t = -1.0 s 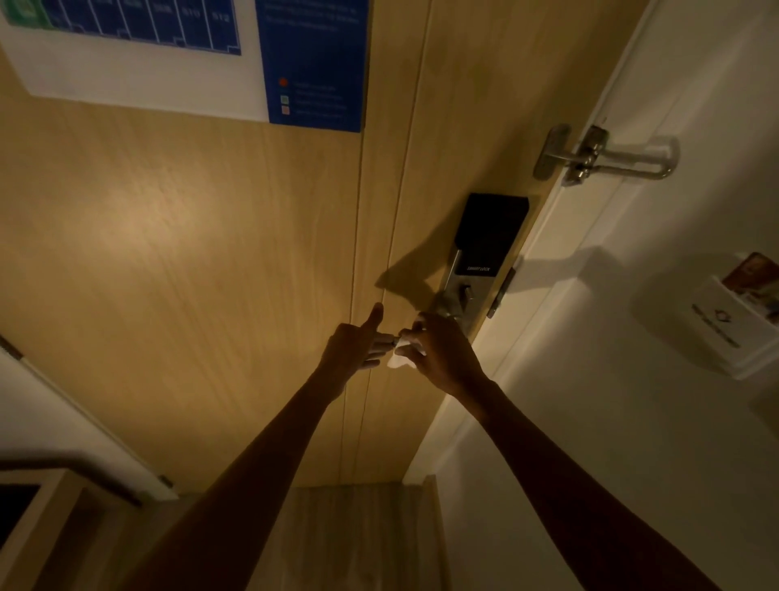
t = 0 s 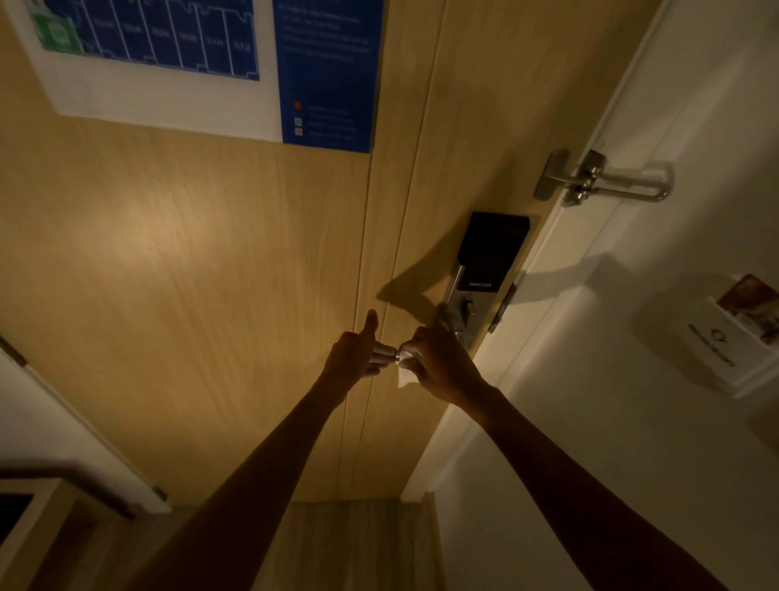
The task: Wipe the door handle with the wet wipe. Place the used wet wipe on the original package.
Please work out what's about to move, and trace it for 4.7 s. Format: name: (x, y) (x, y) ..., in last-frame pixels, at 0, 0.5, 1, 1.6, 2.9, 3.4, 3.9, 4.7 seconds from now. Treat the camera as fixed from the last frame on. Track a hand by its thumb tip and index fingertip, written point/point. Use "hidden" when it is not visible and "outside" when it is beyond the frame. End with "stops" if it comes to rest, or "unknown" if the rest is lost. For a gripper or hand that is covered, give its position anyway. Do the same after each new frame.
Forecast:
white wet wipe: (407, 370) (420, 369) (439, 372) (447, 368) (453, 356) (451, 376) (368, 402) outside
left hand: (374, 314)/(396, 350) (374, 316)/(396, 350) (376, 320)/(395, 350) (377, 325)/(395, 357) (383, 335)/(398, 353) (386, 338)/(397, 354) (289, 405)/(302, 425) outside
right hand: (401, 361)/(403, 347) (419, 363)/(418, 351) (440, 368)/(437, 348) (453, 362)/(456, 347) (448, 366)/(446, 342) (451, 377)/(448, 359) (367, 397)/(366, 381) outside

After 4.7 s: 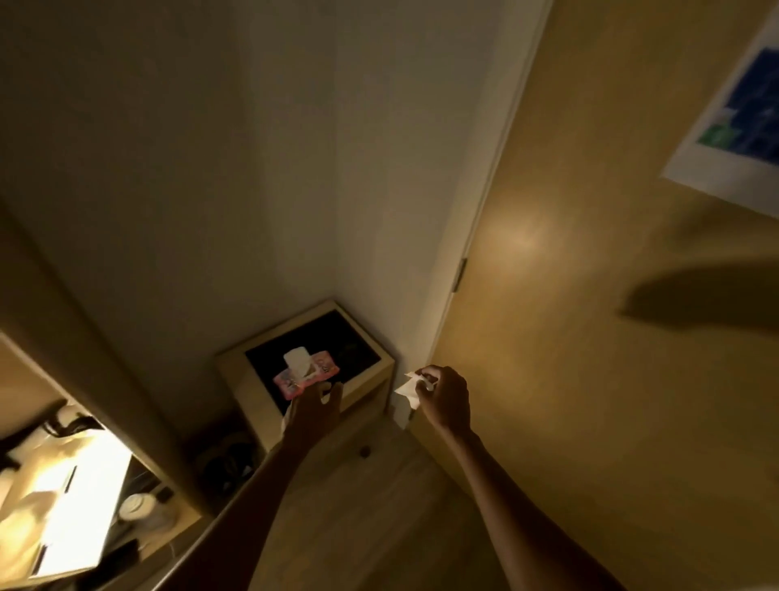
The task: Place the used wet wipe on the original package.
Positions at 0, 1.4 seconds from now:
white wet wipe: (413, 388) (347, 331)
left hand: (336, 385)/(333, 395) (295, 343)/(285, 349)
right hand: (420, 381)/(422, 371) (352, 329)/(353, 327)

